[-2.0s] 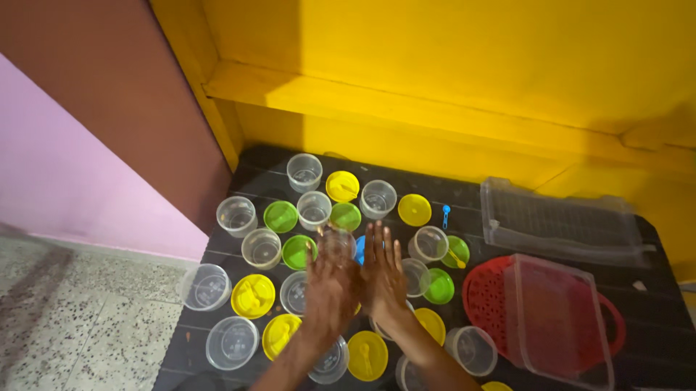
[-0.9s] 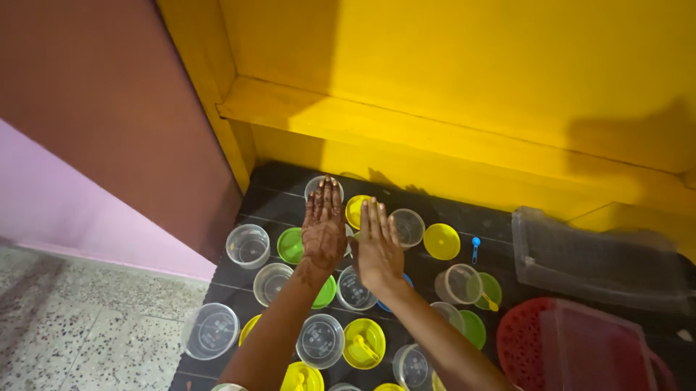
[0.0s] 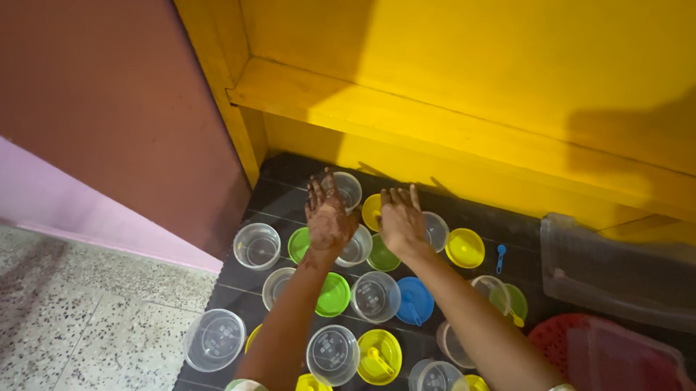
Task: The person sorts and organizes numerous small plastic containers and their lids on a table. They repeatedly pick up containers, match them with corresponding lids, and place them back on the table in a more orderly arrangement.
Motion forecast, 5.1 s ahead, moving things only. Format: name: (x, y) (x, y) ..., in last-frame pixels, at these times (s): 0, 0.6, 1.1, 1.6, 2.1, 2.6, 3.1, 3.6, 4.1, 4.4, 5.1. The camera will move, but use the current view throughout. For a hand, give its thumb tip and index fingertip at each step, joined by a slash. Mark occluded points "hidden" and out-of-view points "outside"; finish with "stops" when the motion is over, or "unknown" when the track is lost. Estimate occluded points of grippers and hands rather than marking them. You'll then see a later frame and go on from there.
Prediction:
small clear plastic container: (343, 191) (343, 191) (343, 197) (343, 190) (356, 188) (352, 185) (349, 186) (342, 181) (364, 203) (369, 223) (389, 294)
round yellow lid: (378, 212) (378, 212) (378, 212) (378, 212) (378, 212) (378, 212) (374, 213) (396, 185) (391, 195) (391, 205) (407, 267)
small yellow spoon: hidden hidden (375, 220) (378, 181) (359, 193) (354, 189) (350, 191) (340, 185) hidden hidden hidden
left hand: (361, 210)/(325, 169) (354, 211)/(325, 174) (357, 220)/(318, 184) (360, 210)/(321, 174) (371, 207)/(332, 172) (369, 205)/(324, 172) (365, 203)/(330, 171) (358, 196)/(322, 160) (383, 220)/(347, 169) (390, 227)/(357, 179) (406, 297)/(386, 243)
right hand: (380, 218)/(386, 188) (386, 228)/(387, 192) (386, 225)/(392, 219) (384, 192)/(386, 186) (375, 185)/(382, 178) (365, 218)/(388, 178) (384, 231)/(378, 189) (377, 198)/(409, 166) (384, 212)/(413, 195) (383, 227)/(411, 199) (390, 294)/(399, 228)

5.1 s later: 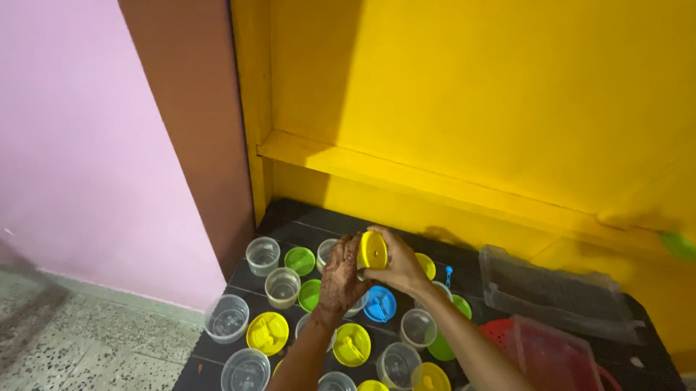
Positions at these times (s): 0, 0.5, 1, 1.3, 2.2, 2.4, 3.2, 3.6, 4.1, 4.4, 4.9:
small clear plastic container: (361, 253) (382, 278) (402, 324) (413, 342) (439, 358) (439, 356) (434, 367) (426, 376) (423, 385) (424, 386) (429, 383)
round yellow lid: (374, 251) (398, 279) (421, 328) (434, 348) (462, 364) (461, 362) (458, 374) (450, 381) (447, 388) (449, 387) (454, 382)
left hand: (375, 278)/(359, 232) (383, 302)/(379, 255) (404, 351)/(405, 294) (415, 370)/(418, 317) (432, 380)/(443, 331) (431, 381)/(444, 332) outside/(442, 334) outside/(436, 342) outside/(429, 354) outside/(427, 350) outside/(429, 350)
right hand: (363, 274)/(369, 228) (382, 307)/(390, 253) (406, 358)/(410, 297) (413, 381)/(423, 309) outside/(462, 327) (442, 388)/(457, 318) outside/(456, 334) outside/(447, 340) outside/(451, 349) outside/(455, 348) outside/(458, 345)

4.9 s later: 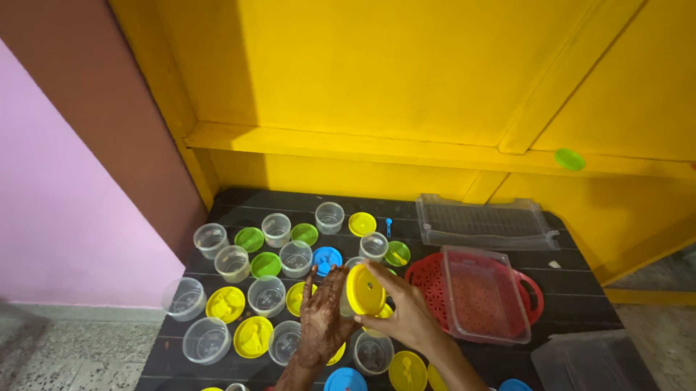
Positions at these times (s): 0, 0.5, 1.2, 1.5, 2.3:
small clear plastic container: (349, 296) (376, 275) (412, 222) (412, 223) (413, 229)
round yellow lid: (365, 289) (387, 265) (416, 216) (414, 219) (415, 224)
left hand: (359, 318)/(345, 270) (381, 293)/(367, 245) (412, 233)/(409, 202) (405, 238)/(403, 206) (410, 247)/(404, 218)
right hand: (359, 321)/(369, 261) (379, 291)/(387, 252) (416, 237)/(416, 208) (418, 237)/(414, 209) (414, 239)/(416, 213)

